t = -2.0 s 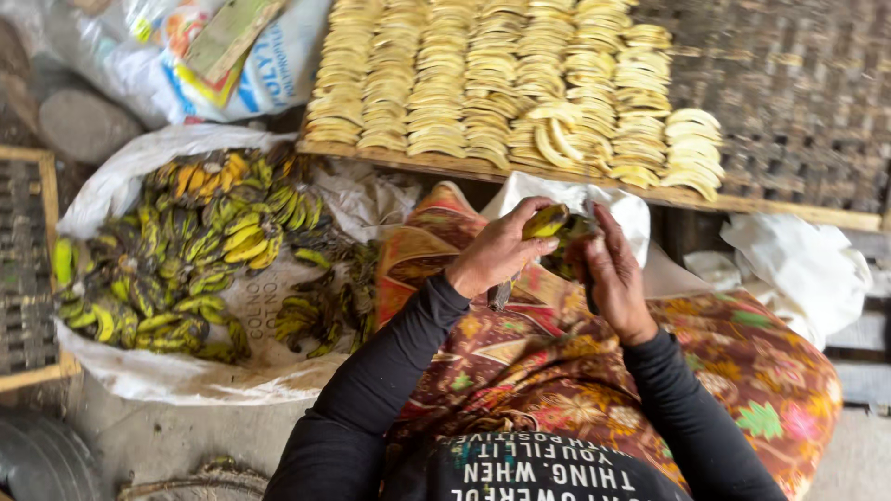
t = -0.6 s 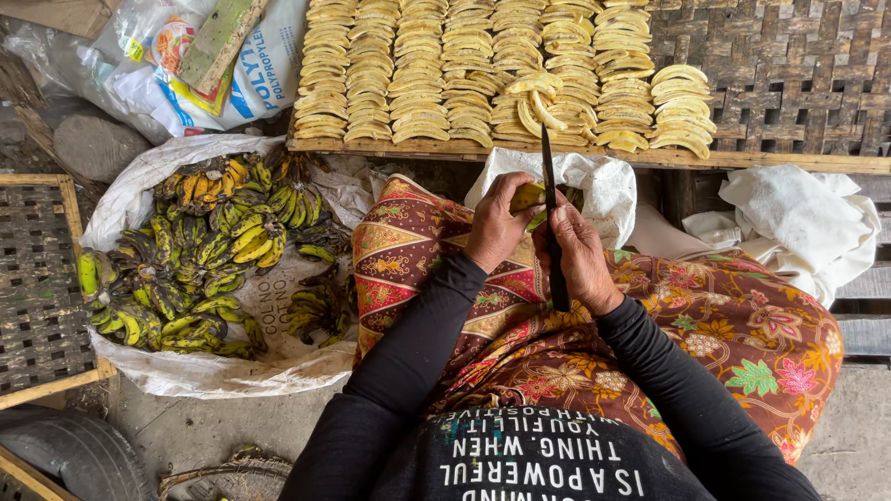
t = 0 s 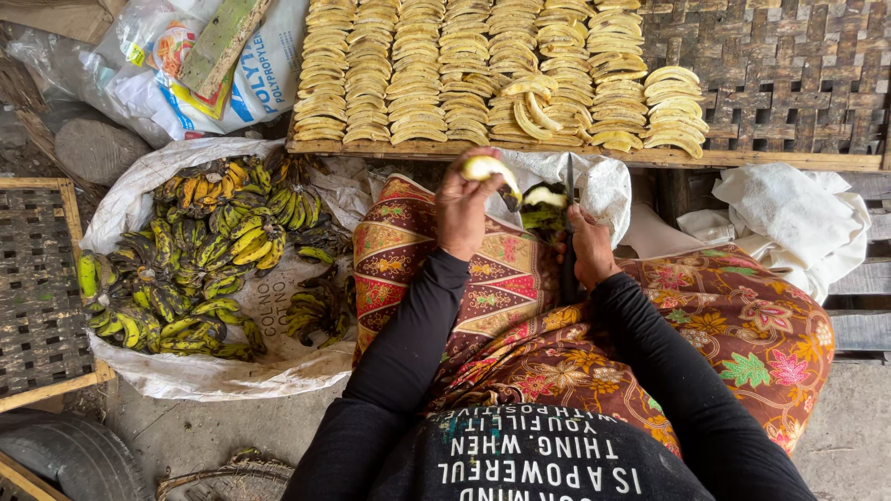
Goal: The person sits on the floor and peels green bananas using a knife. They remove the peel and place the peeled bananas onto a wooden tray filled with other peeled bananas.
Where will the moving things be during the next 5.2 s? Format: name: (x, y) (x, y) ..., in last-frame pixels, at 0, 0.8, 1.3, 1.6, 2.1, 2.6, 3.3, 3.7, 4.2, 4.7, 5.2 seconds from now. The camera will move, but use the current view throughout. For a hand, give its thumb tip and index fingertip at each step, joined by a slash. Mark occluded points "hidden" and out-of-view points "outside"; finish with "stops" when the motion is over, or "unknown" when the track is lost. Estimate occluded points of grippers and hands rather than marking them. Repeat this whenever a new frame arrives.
black-handled knife: (569, 223) (555, 192) (571, 195) (543, 201) (563, 201) (558, 197) (565, 205) (565, 198) (583, 193) (610, 185) (682, 171)
small yellow-green banana: (487, 171) (531, 208) (538, 203) (518, 185) (521, 199) (524, 196) (513, 179) (520, 179) (515, 181) (528, 192) (520, 191)
left hand: (499, 179)/(487, 155) (529, 197)/(533, 182) (529, 195)/(534, 176) (506, 176)/(504, 165) (503, 176)/(507, 169) (534, 191)/(527, 181) (522, 183)/(505, 164) (533, 188)/(515, 163) (513, 190)/(516, 164) (522, 194)/(534, 176) (513, 181)/(528, 172)
right hand: (570, 206)/(563, 205) (544, 207)/(543, 201) (554, 198)/(551, 197) (538, 210)/(537, 208) (545, 207)/(538, 209) (543, 205)/(545, 207) (539, 217)/(543, 218) (548, 216)/(542, 209) (554, 212)/(545, 206) (583, 201)/(572, 200) (642, 183)/(631, 177)

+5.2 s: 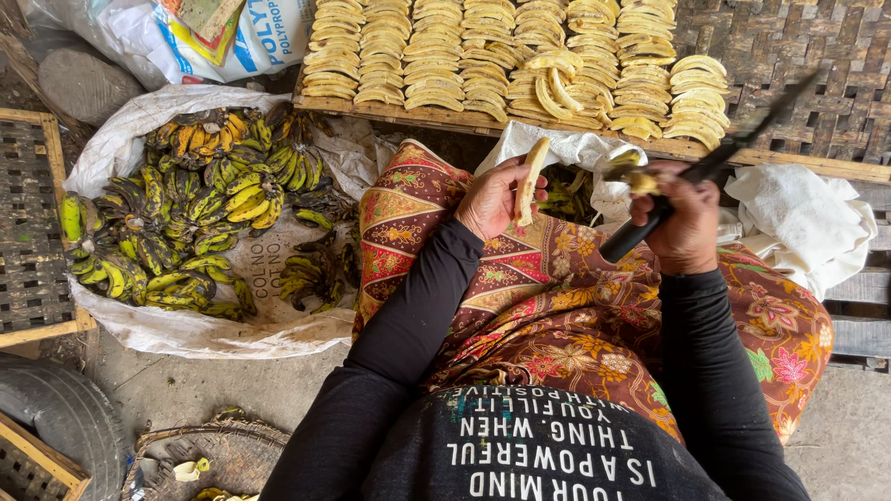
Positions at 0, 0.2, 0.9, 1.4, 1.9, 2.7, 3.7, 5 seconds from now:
black-handled knife: (703, 167) (673, 171) (585, 184) (554, 226) (542, 222) (542, 209) (544, 193) (599, 196)
small yellow-green banana: (530, 180) (527, 182) (537, 201) (538, 183) (529, 170) (536, 177) (550, 198) (535, 74)
left hand: (524, 168)/(539, 160) (522, 158)/(539, 162) (540, 175)/(558, 175) (513, 147)/(546, 161) (520, 149)/(528, 150) (526, 156)/(536, 159) (523, 158)/(543, 156) (507, 59)/(515, 58)
right hand: (661, 177)/(649, 170) (580, 195)/(580, 183) (562, 183)/(569, 162) (542, 257)/(537, 251) (539, 242)/(543, 246) (537, 224)/(540, 225) (545, 227)/(542, 217) (602, 209)/(606, 209)

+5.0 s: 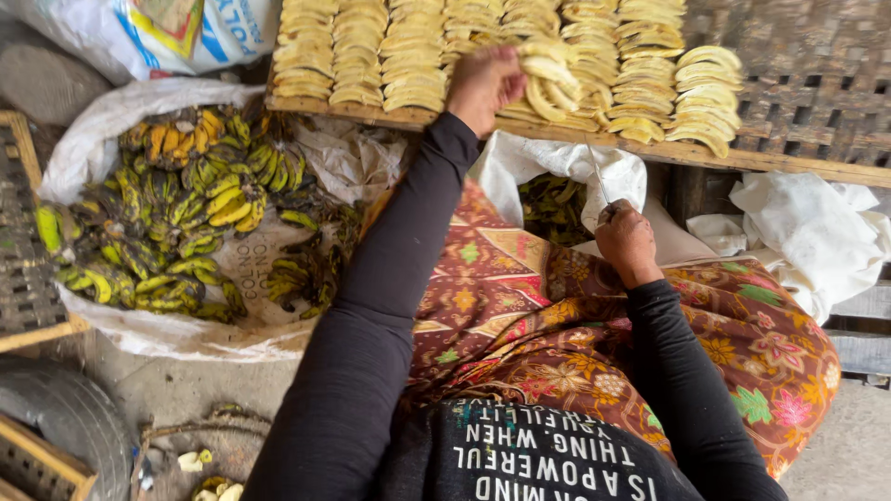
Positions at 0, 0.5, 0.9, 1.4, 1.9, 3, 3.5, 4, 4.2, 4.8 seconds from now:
black-handled knife: (604, 199) (583, 205) (588, 216) (595, 230) (602, 247) (606, 189) (610, 200) (604, 183) (599, 191) (605, 200)
small yellow-green banana: (543, 65) (579, 92) stops
small green banana with dark patches: hidden hidden hidden hidden (305, 158) (580, 196) (585, 203) (538, 156) (572, 172) (529, 173)
small white sack of peels: (561, 191) (561, 191) (561, 191) (561, 191) (561, 191) (561, 191) (561, 191) (561, 191) (581, 183) (583, 190)
left hand: (507, 57)/(517, 55) (350, 258)/(324, 253) (359, 265)/(334, 266) (335, 253)/(335, 253) (326, 165)/(315, 152) (574, 212)/(574, 177) (572, 210)/(579, 188) (560, 168)/(553, 144) (588, 177)/(580, 167) (540, 178)/(512, 178)
right hand: (607, 214)/(611, 213) (576, 225)/(580, 225) (566, 243)/(569, 227) (573, 247)/(573, 224) (591, 201)/(587, 208) (610, 202)/(602, 181) (622, 187)/(605, 201) (610, 195)/(607, 209) (594, 214)/(606, 224) (630, 235)/(630, 229)

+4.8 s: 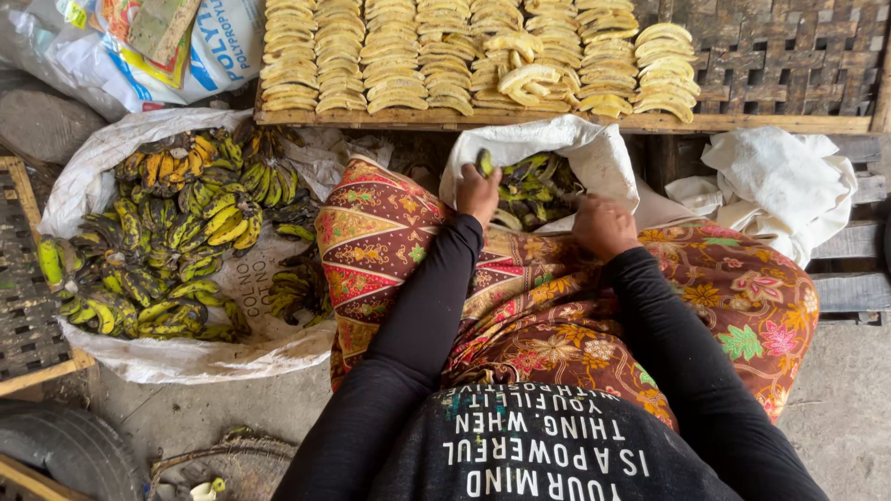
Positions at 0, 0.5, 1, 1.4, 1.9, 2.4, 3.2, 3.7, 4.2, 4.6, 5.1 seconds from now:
black-handled knife: (557, 186) (560, 194) (543, 183) (539, 183) (555, 187) (538, 182) (553, 177) (569, 174) (586, 167) (589, 164) (594, 161)
small green banana with dark patches: (484, 167) (493, 172) (520, 181) (520, 179) (503, 162) (500, 167) (513, 176) (527, 173) (535, 184) stops
left hand: (495, 171)/(470, 173) (512, 173)/(507, 165) (532, 194)/(528, 162) (527, 188)/(523, 157) (515, 170)/(506, 143) (487, 156)/(485, 140) (531, 183)/(510, 155) (535, 195)/(520, 143) (530, 192)/(534, 160) (536, 197)/(528, 166) (541, 202)/(539, 167)
right hand: (584, 216)/(585, 211) (566, 203)/(570, 205) (545, 187)/(538, 165) (543, 183)/(535, 164) (559, 179)/(553, 170) (546, 181)/(538, 181) (544, 185)/(547, 188) (551, 178)/(552, 184) (561, 175)/(557, 182) (543, 185)/(557, 174) (559, 181)/(572, 182)

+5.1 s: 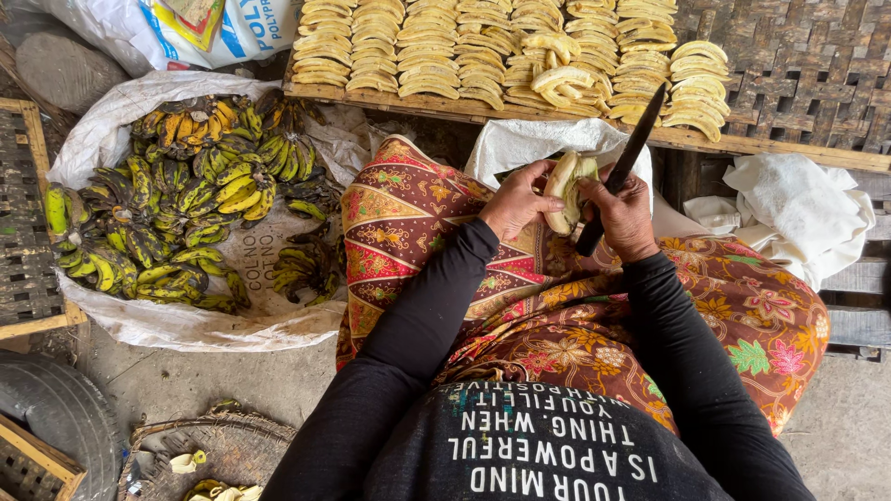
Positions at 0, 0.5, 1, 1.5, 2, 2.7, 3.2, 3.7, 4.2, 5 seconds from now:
black-handled knife: (622, 167) (643, 168) (614, 182) (587, 194) (568, 212) (584, 179) (572, 201) (589, 188) (552, 196) (546, 185)
small green banana with dark patches: (560, 191) (551, 183) (544, 180) (551, 187) (539, 158) (539, 168) (540, 166) (536, 173) (529, 159) (538, 171)
left hand: (563, 203)/(564, 169) (553, 190)/(565, 159) (546, 168)/(562, 156) (552, 171)/(567, 164) (533, 150)/(545, 134) (505, 129)/(553, 146) (505, 129)/(558, 147) (514, 135)/(554, 161) (531, 144)/(535, 144) (533, 151)/(541, 147)
right hand: (585, 184)/(598, 186) (605, 178)/(616, 185) (593, 183)/(598, 177) (570, 188)/(574, 188) (561, 215)/(566, 211) (589, 200)/(595, 195) (590, 208)/(592, 198) (582, 202)/(581, 206) (548, 224)/(543, 220) (546, 213)/(543, 213)

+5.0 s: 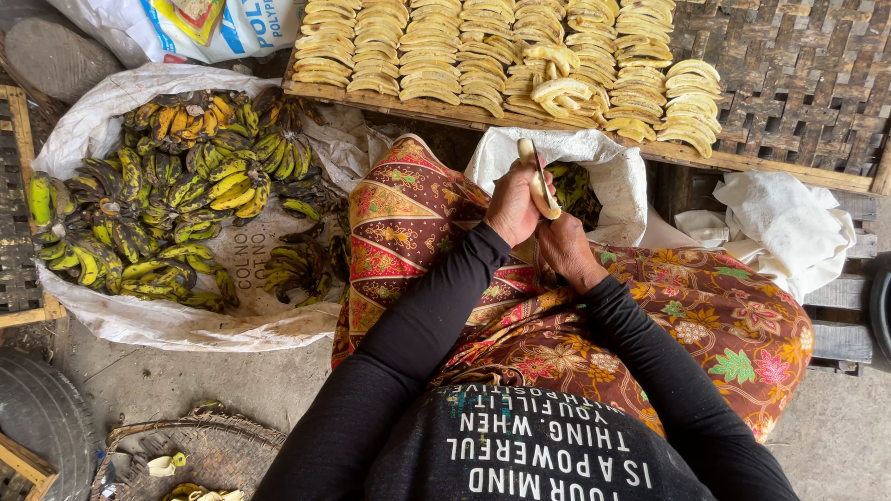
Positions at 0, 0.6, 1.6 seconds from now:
small green banana with dark patches: (537, 178) (545, 194) (533, 222)
left hand: (533, 158)/(541, 155) (524, 159)/(538, 163) (552, 193)/(544, 192)
right hand: (544, 220)/(541, 219) (544, 222)/(535, 205) (572, 227)/(578, 235)

